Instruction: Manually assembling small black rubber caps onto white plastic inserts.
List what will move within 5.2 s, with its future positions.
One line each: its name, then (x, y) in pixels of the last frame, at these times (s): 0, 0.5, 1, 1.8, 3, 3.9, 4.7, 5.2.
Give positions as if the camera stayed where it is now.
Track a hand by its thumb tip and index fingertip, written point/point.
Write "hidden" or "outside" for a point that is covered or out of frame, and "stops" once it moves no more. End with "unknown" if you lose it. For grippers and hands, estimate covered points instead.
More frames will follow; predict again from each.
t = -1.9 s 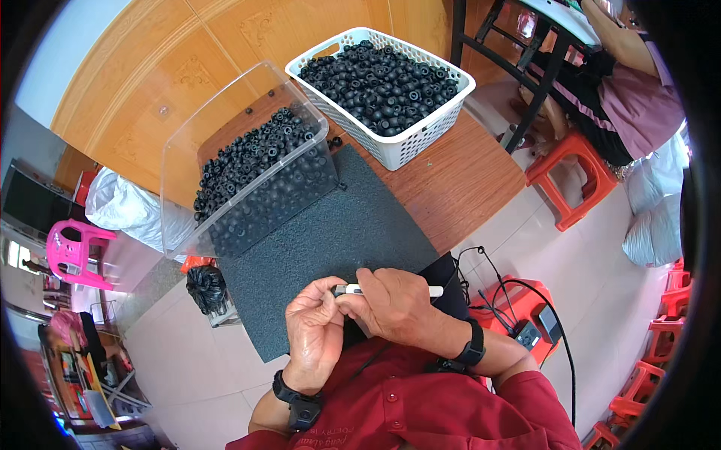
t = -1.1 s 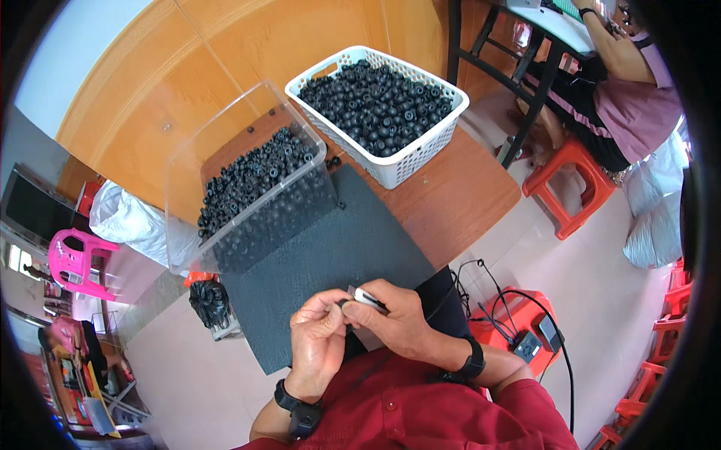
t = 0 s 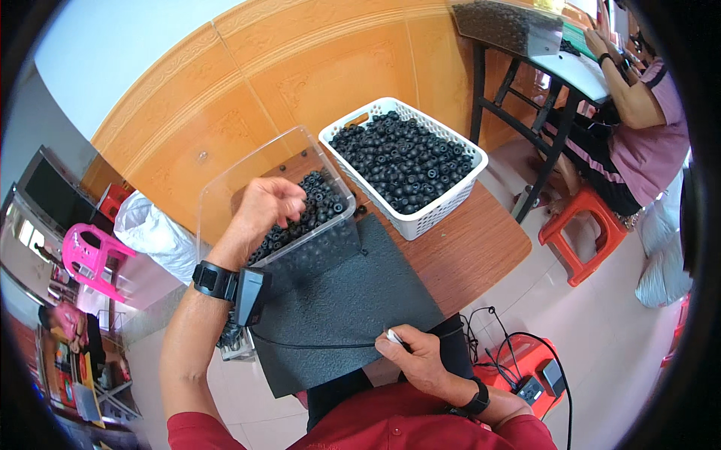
white utility knife: (397, 339) (392, 341) (391, 342) (388, 333) (374, 345) (364, 344) (372, 343) (371, 344)
small black rubber cap: hidden hidden hidden (336, 316) (352, 353) stops
left hand: (294, 204)/(297, 201) (316, 245)/(322, 238) (318, 238)/(321, 238) (342, 331)/(335, 312) (353, 364)/(350, 348) (341, 353)/(346, 339) (349, 358)/(350, 343) (343, 354)/(350, 342)
right hand: (378, 348)/(379, 348) (373, 352)/(374, 350) (372, 352)/(375, 350) (367, 343)/(370, 340) (357, 357)/(359, 359) stops

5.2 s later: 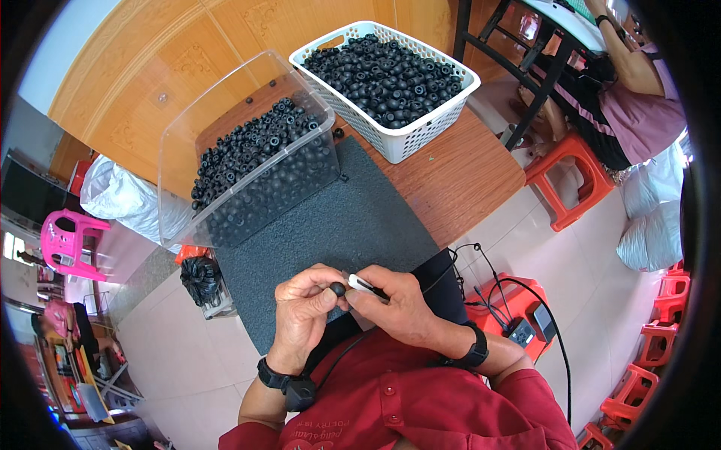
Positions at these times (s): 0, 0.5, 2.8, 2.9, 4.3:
white utility knife: (362, 283) (357, 282) (369, 277) (370, 275) (399, 268)
left hand: (330, 297)/(337, 282) (324, 297)/(332, 281) (328, 288)/(338, 276) (327, 289)/(337, 277) (332, 43)/(330, 45)
right hand: (348, 297)/(348, 296) (342, 295)/(359, 294) (351, 294)/(356, 292) (353, 291)/(358, 289) (381, 281)/(382, 284)

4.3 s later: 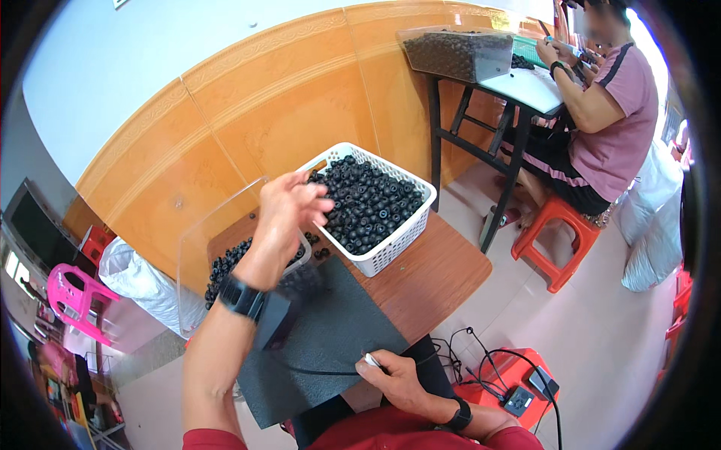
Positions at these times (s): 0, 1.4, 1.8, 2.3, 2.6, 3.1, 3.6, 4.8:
white utility knife: (373, 361) (378, 386) (364, 392) (355, 402) (353, 401) (340, 395) (327, 387) (332, 397)
small black rubber cap: hidden hidden (290, 378) (329, 407) (329, 406) (317, 399) (311, 389) (318, 388)
left hand: (307, 187)/(308, 184) (250, 276)/(249, 269) (281, 381)/(285, 366) (332, 418)/(327, 401) (335, 418)/(329, 399) (314, 408)/(316, 393) (307, 398)/(310, 383) (309, 390)/(314, 381)
right hand: (357, 371)/(360, 373) (363, 397)/(370, 401) (351, 401)/(354, 399) (338, 415)/(342, 409) (337, 414)/(344, 411) (330, 405)/(332, 405) (323, 396)/(324, 392) (316, 407)/(330, 398)

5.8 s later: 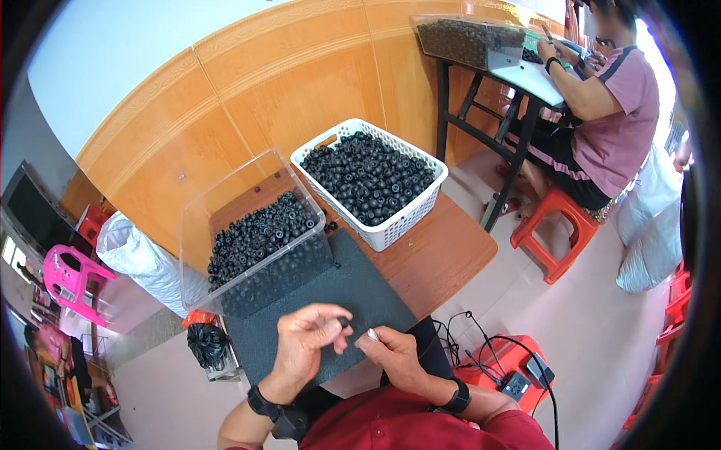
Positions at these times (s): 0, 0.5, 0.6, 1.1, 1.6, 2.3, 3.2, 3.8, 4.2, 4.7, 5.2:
white utility knife: (373, 335) (379, 338) (379, 338) (365, 345) (365, 347) (367, 341) (362, 342) (343, 344) (344, 347) (348, 350) (353, 342)
small black rubber cap: hidden hidden hidden hidden hidden (326, 333) (328, 342) (329, 348) stops
left hand: (337, 325)/(341, 318) (304, 168)/(300, 162) (281, 199)/(281, 195) (270, 252)/(271, 228) (275, 250)/(273, 238) (317, 335)/(328, 327) (339, 359)/(344, 351) (316, 349)/(328, 345) (317, 350)/(329, 345) (319, 352)/(328, 345) (324, 351)/(333, 345)
right hand: (358, 347)/(359, 353) (364, 348)/(365, 353) (363, 349)/(364, 354) (352, 356)/(354, 360) (351, 357)/(354, 361) (347, 352)/(349, 343) (345, 351)/(347, 348) (342, 351)/(336, 357) (339, 355)/(340, 360) (332, 360)/(349, 358) (340, 352)/(341, 357)

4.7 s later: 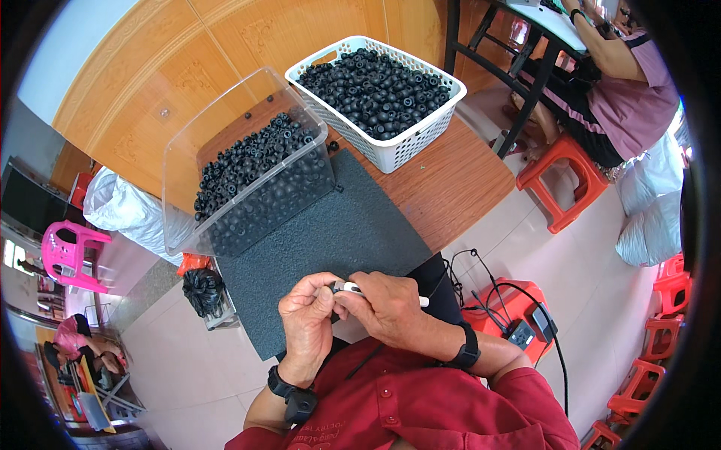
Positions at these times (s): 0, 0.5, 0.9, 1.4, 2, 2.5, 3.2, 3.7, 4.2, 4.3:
white utility knife: (355, 289) (360, 280) (368, 276) (380, 274) (368, 282) (373, 283) (371, 282) (369, 284) (351, 285) (351, 286)
small black rubber cap: (335, 288) (339, 288) (346, 285) (369, 104) hidden hidden hidden hidden hidden hidden
small black rubber cap: hidden hidden hidden hidden hidden hidden (245, 182) (305, 258) (317, 281) (323, 286)
left hand: (322, 294)/(332, 284) (327, 292)/(338, 283) (332, 287)/(343, 281) (354, 107)/(353, 107) (247, 188)/(252, 174) (264, 185)/(259, 174) (235, 180)/(246, 179) (302, 267)/(306, 249) (317, 296)/(315, 274) (323, 300)/(319, 281)
right hand: (337, 302)/(356, 298) (346, 292)/(346, 297) (355, 288)/(356, 297) (367, 287)/(372, 299) (357, 294)/(364, 306) (360, 294)/(364, 304) (359, 295)/(363, 303) (354, 297)/(355, 299) (347, 297)/(343, 290) (343, 300)/(340, 290)

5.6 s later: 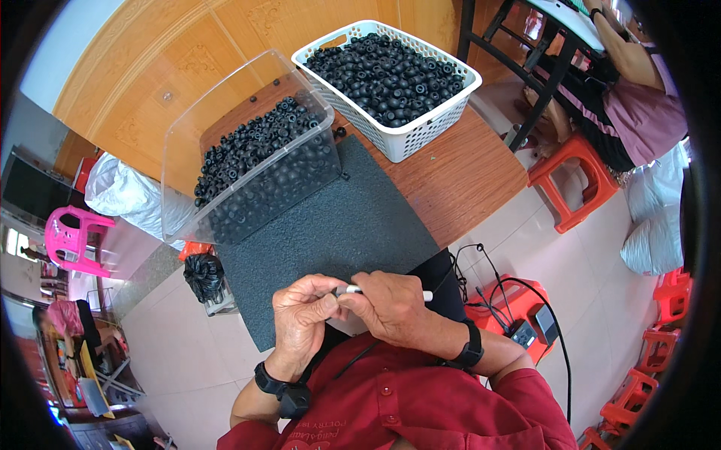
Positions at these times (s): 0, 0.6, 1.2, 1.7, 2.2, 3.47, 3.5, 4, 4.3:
white utility knife: (356, 290) (369, 276) (375, 275) (387, 274) (375, 280) (376, 281) (376, 281) (371, 276) (359, 268)
small black rubber cap: (336, 292) (340, 288) (337, 260) hidden hidden hidden hidden hidden hidden
small black rubber cap: hidden hidden hidden hidden hidden (252, 156) (252, 156) (293, 248) (317, 265)
left hand: (331, 302)/(333, 289) (342, 302)/(339, 282) (334, 267)/(333, 252) (285, 54)/(285, 53) (270, 194)/(268, 181) (257, 172)/(248, 163) (253, 170)/(244, 163) (277, 260)/(294, 239) (307, 279)/(317, 259)
right hand: (336, 310)/(358, 300) (352, 290)/(351, 288) (359, 288)/(359, 291) (371, 285)/(375, 292) (361, 292)/(361, 296) unknown

